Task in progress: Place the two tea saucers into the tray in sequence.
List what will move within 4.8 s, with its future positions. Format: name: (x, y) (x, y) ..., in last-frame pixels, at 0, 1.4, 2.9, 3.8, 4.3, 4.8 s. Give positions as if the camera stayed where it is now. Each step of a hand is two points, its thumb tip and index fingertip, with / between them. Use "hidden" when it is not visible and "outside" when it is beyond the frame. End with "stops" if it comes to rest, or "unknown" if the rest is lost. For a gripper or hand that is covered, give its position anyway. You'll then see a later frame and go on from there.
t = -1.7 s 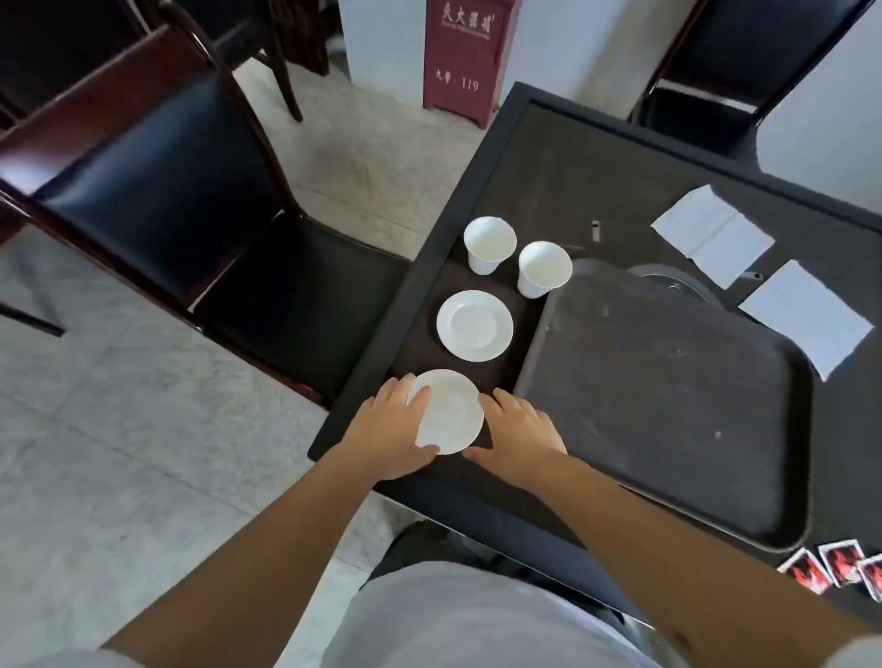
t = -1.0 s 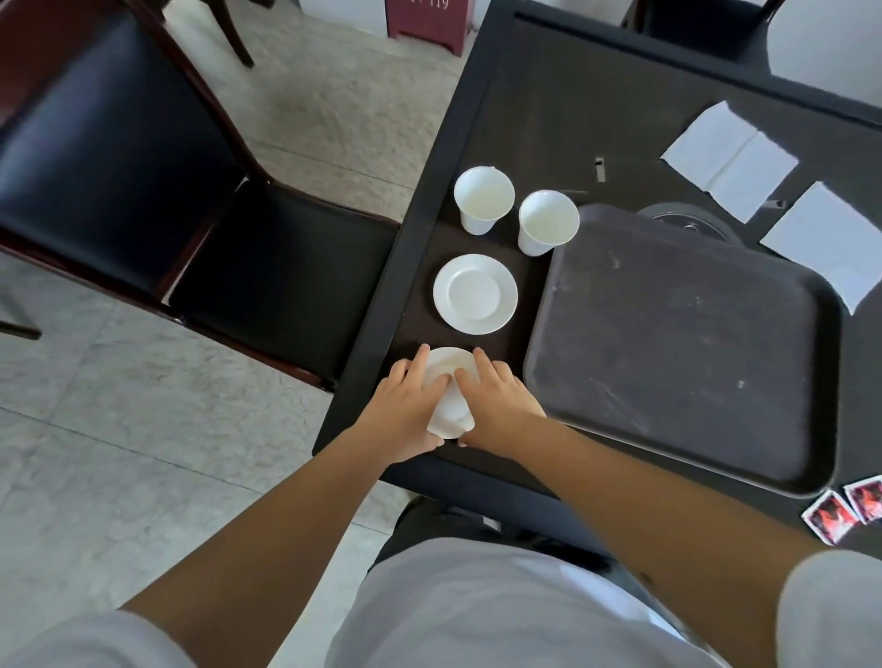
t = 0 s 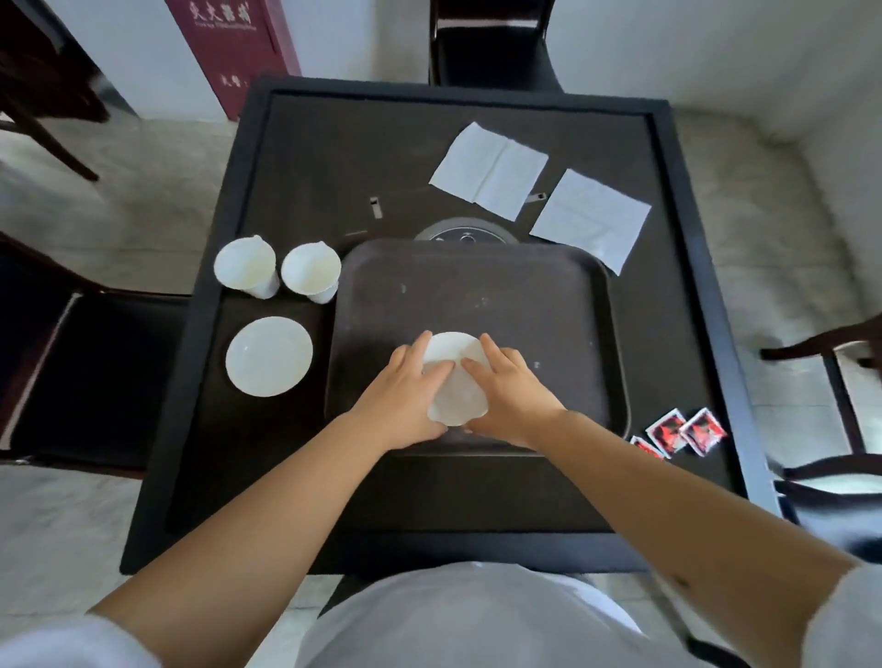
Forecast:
white saucer: (455, 379) (538, 303) stops
white saucer: (269, 355) (269, 355) (269, 355) (271, 352) (268, 365) (331, 369)
left hand: (449, 422)/(451, 363) (524, 332)/(522, 289) (284, 415)/(260, 365) (274, 396)/(267, 336) (273, 407)/(262, 350) (332, 415)/(324, 355)
right hand: (460, 421)/(461, 353) (541, 333)/(548, 291) (314, 415)/(305, 353) (277, 386)/(273, 328) (282, 402)/(275, 349) (338, 413)/(339, 355)

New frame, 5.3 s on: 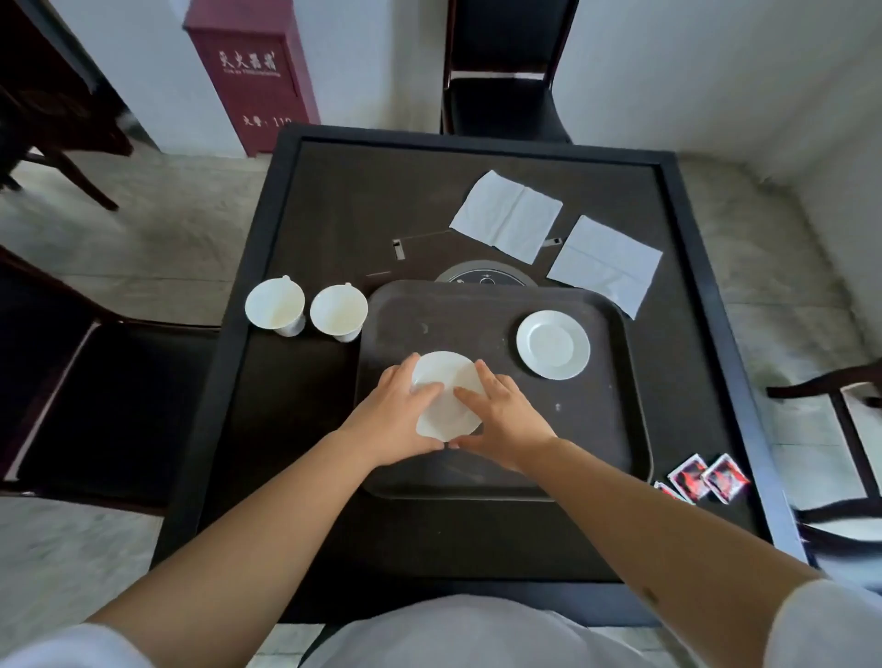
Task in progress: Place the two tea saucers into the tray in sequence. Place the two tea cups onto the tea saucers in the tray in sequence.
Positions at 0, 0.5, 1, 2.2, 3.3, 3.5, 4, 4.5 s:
white saucer: (446, 395) (458, 352) (451, 339) stops
white tea cup: (339, 311) (339, 311) (339, 311) (339, 311) (341, 311) (343, 312) (343, 305) (424, 355)
left hand: (445, 443)/(441, 385) (453, 392)/(451, 342) (445, 374)/(445, 331) (416, 388)/(403, 343) (332, 341)/(332, 277) (335, 338)/(335, 285) (341, 338)/(329, 274) (426, 395)/(420, 324)
right hand: (451, 440)/(454, 386) (462, 391)/(464, 347) (455, 373)/(459, 335) (442, 401)/(445, 348) (346, 347)/(361, 293) (341, 344)/(355, 300) (343, 337)/(350, 283) (420, 397)/(428, 320)

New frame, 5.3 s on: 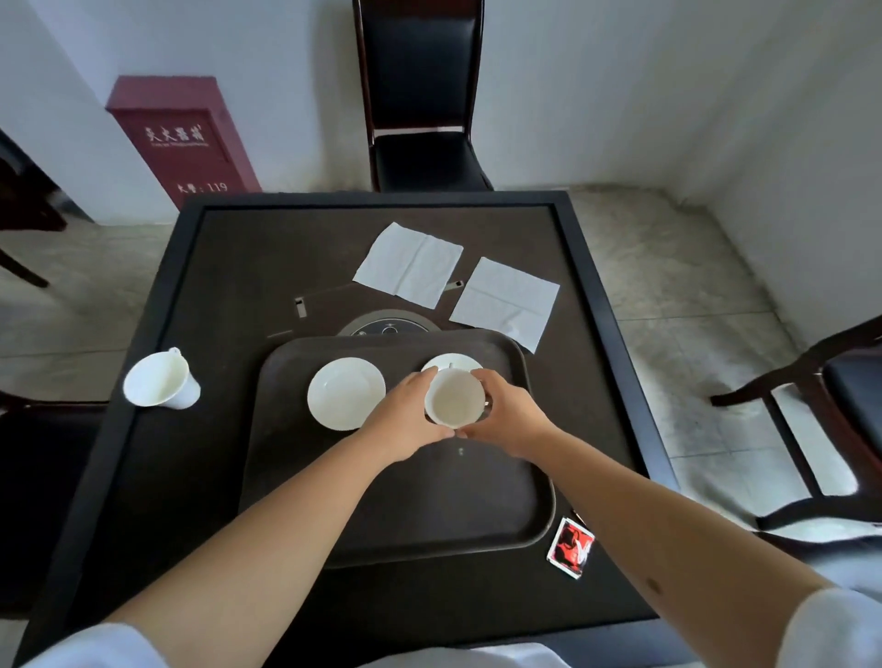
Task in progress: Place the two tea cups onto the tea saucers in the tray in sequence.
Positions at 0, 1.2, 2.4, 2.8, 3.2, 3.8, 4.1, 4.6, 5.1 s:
white tea cup: (455, 398) (459, 378) stops
white tea cup: (158, 380) (158, 380) (169, 379) (181, 380) (193, 382) (314, 376) (346, 375) (348, 382) (349, 383)
left hand: (457, 431)/(439, 365) (445, 405)/(424, 356) (144, 413)/(132, 371) (162, 412)/(160, 358) (178, 408)/(166, 357) (298, 410)/(293, 350) (336, 404)/(324, 345) (338, 411)/(324, 355) (339, 411)/(323, 354)
right hand: (455, 433)/(469, 375) (471, 403)/(485, 347) (169, 423)/(198, 378) (160, 410)/(181, 363) (174, 412)/(196, 352) (309, 407)/(324, 358) (346, 401)/(355, 358) (350, 404)/(362, 362) (352, 405)/(363, 356)

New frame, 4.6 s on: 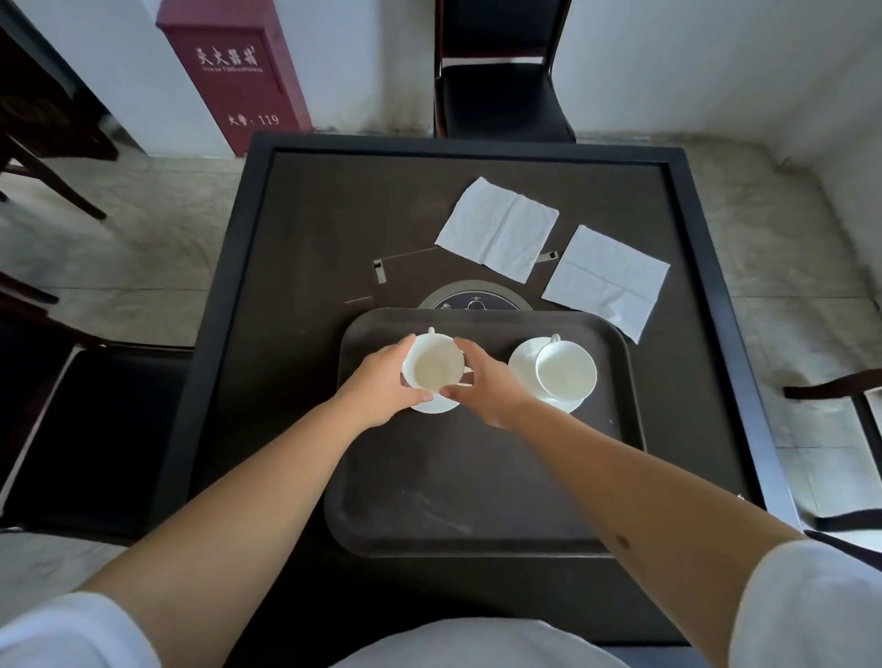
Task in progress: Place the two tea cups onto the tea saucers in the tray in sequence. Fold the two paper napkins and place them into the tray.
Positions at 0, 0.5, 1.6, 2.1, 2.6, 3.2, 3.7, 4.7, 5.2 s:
white paper napkin: (606, 281) (606, 281) (606, 281) (606, 281) (606, 281) (601, 288) (607, 298) (599, 303) (635, 283)
left hand: (430, 397)/(413, 332) (429, 397)/(412, 331) (507, 376)/(490, 318) (605, 319)/(589, 278) (607, 264)/(600, 242) (609, 249)/(604, 241) (593, 267)/(600, 270) (578, 272)/(587, 269) (603, 260)/(598, 261)
right hand: (443, 391)/(453, 343) (444, 390)/(455, 337) (532, 383)/(548, 341) (654, 330)/(663, 307) (646, 280)/(659, 263) (654, 269)/(649, 262) (653, 307)/(657, 305) (635, 307)/(641, 296) (677, 291)/(677, 282)

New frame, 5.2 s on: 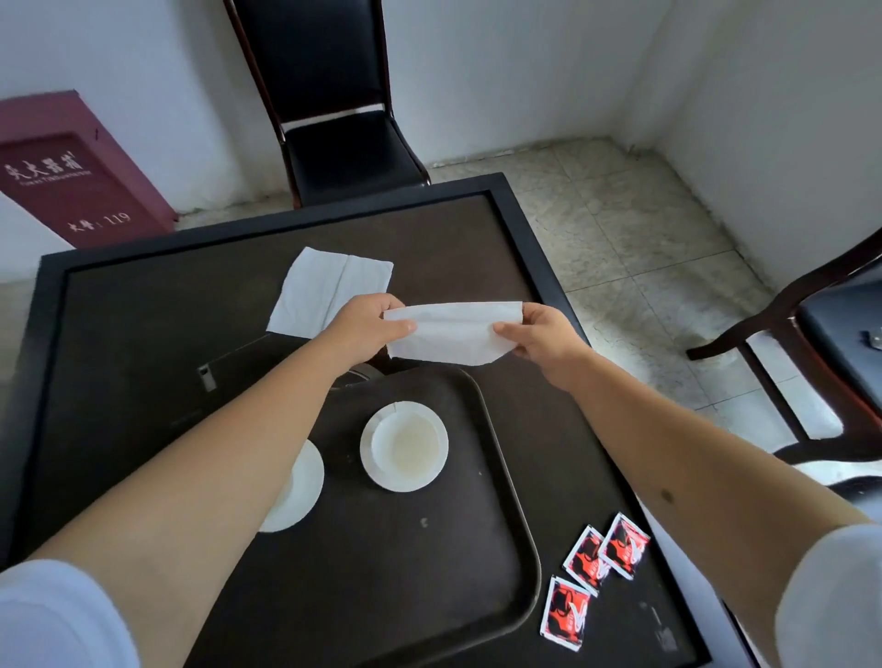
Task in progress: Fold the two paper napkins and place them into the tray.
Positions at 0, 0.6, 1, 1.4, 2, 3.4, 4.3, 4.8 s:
white paper napkin: (453, 332) (375, 496) (299, 600) (298, 597) (304, 592) stops
white paper napkin: (328, 293) (328, 293) (328, 293) (328, 293) (328, 293) (328, 293) (314, 331) (316, 339)
left hand: (413, 318)/(408, 321) (293, 511)/(303, 488) (216, 638)/(221, 605) (218, 632)/(223, 600) (251, 658)/(257, 613) (294, 354)/(291, 333) (265, 343)/(268, 324) (264, 336)/(271, 321)
right hand: (493, 330)/(492, 321) (429, 489)/(427, 483) (347, 583)/(342, 577) (352, 576)/(349, 573) (341, 606)/(343, 561) (336, 352)/(338, 331) (294, 357)/(292, 334) (328, 314)/(332, 291)

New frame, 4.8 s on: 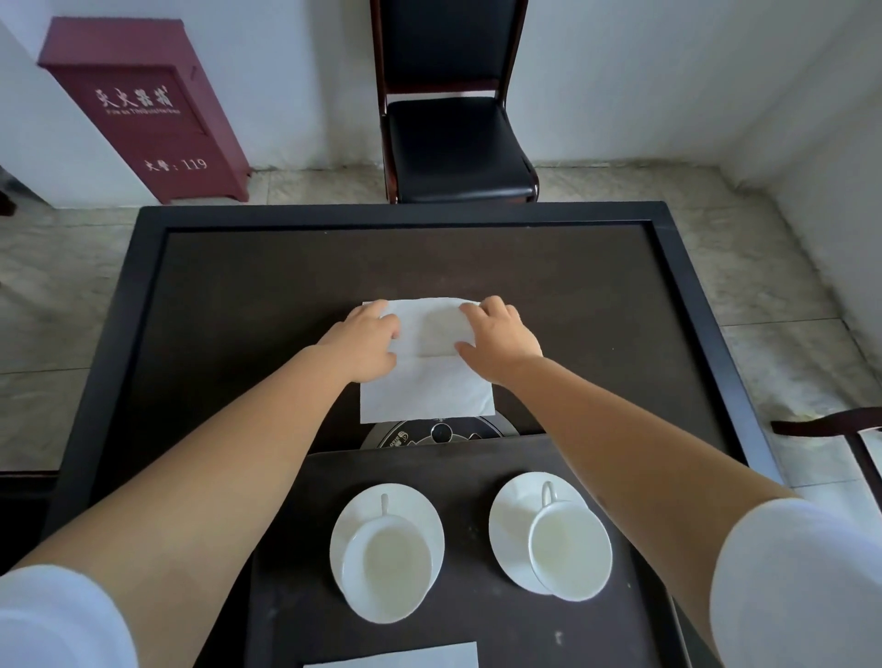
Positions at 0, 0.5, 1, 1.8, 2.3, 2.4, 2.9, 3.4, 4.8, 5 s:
white paper napkin: (427, 359) (425, 367) (426, 371) (425, 393) (427, 382) (428, 379) (418, 366) (427, 477) outside outside
left hand: (383, 352)/(390, 333) (397, 360)/(391, 333) (385, 334)/(383, 332) (377, 379)/(368, 347) (369, 372)/(366, 367) (373, 371)/(368, 369) (354, 358)/(361, 350) (307, 503)/(321, 493) outside outside
right hand: (461, 341)/(467, 313) (452, 337)/(466, 300) (459, 327)/(469, 330) (464, 361)/(471, 336) (470, 354)/(476, 358) (469, 362)/(472, 353) (462, 369)/(458, 356) (512, 479)/(496, 494) outside outside

